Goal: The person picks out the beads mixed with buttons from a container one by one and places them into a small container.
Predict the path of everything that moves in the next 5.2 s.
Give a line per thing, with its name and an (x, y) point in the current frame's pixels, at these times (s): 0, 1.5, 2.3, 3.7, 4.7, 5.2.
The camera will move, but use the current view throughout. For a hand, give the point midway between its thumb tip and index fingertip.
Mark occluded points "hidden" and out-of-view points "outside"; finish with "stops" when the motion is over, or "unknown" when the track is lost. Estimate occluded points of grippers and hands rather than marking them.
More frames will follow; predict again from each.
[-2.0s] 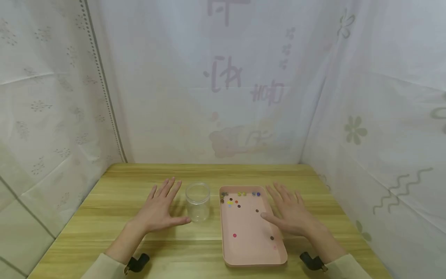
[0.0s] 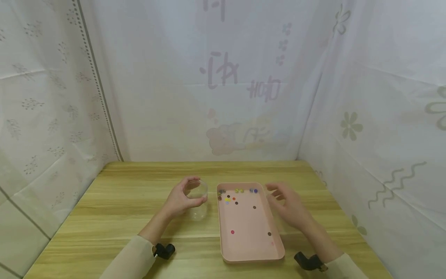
right hand: (276, 192) (247, 180) (232, 187) (228, 200) stops

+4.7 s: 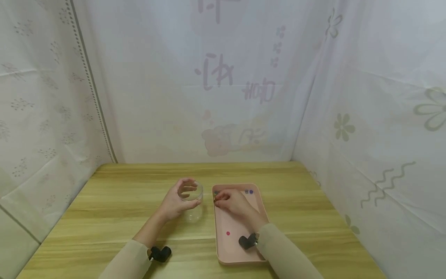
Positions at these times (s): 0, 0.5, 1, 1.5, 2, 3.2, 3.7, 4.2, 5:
amber glass bead: (215, 200) (215, 199) (215, 195) (215, 193) (218, 190) (207, 178) (197, 182) (196, 189) hidden
right hand: (222, 202) (223, 201) (225, 195) (225, 191) (226, 188) (215, 177) (205, 183) (202, 190) (204, 193)

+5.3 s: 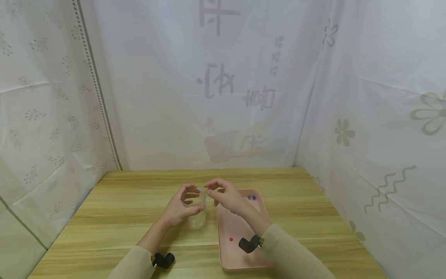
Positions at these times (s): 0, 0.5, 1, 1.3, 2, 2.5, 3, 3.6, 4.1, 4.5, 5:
right hand: (213, 190) (224, 186) (231, 187) (234, 187) (239, 189) (240, 191) (231, 195) (228, 202) (228, 205) (227, 206) (226, 209)

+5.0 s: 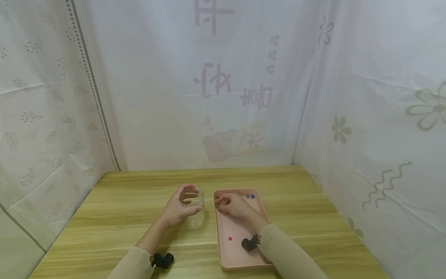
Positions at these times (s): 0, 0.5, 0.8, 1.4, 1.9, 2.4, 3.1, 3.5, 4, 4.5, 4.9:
greenish glass bead: (217, 204) (216, 203) (216, 203) (217, 201) (218, 199) (221, 194) (223, 187) (221, 185) (215, 183) (208, 183) (203, 185)
right hand: (225, 208) (224, 208) (225, 208) (225, 205) (226, 200) (230, 194) (230, 188) (227, 185) (222, 183) (215, 184) (209, 186)

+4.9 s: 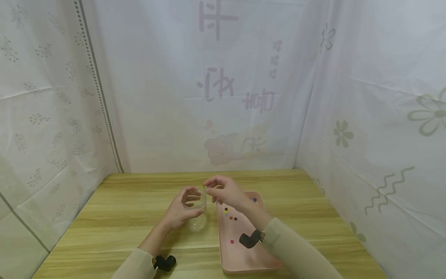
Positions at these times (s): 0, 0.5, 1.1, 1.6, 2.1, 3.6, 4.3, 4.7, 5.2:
greenish glass bead: (206, 187) (201, 192) (200, 196) hidden hidden hidden hidden hidden hidden
right hand: (212, 189) (209, 193) (207, 197) (212, 192) (223, 186) (240, 189) (229, 201) (227, 202) (227, 205)

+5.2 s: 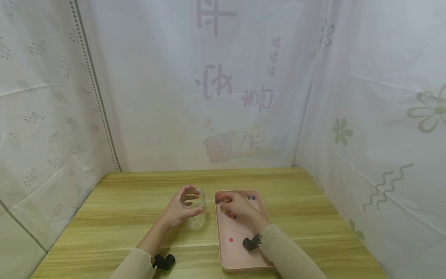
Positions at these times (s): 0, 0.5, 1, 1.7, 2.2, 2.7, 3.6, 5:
blue-gray glass bead: (218, 201) (218, 201) (217, 206) (218, 203) (217, 201) (218, 199) (223, 187) (212, 183)
right hand: (226, 204) (226, 208) (225, 210) (226, 206) (226, 203) (226, 198) (230, 188) (219, 185)

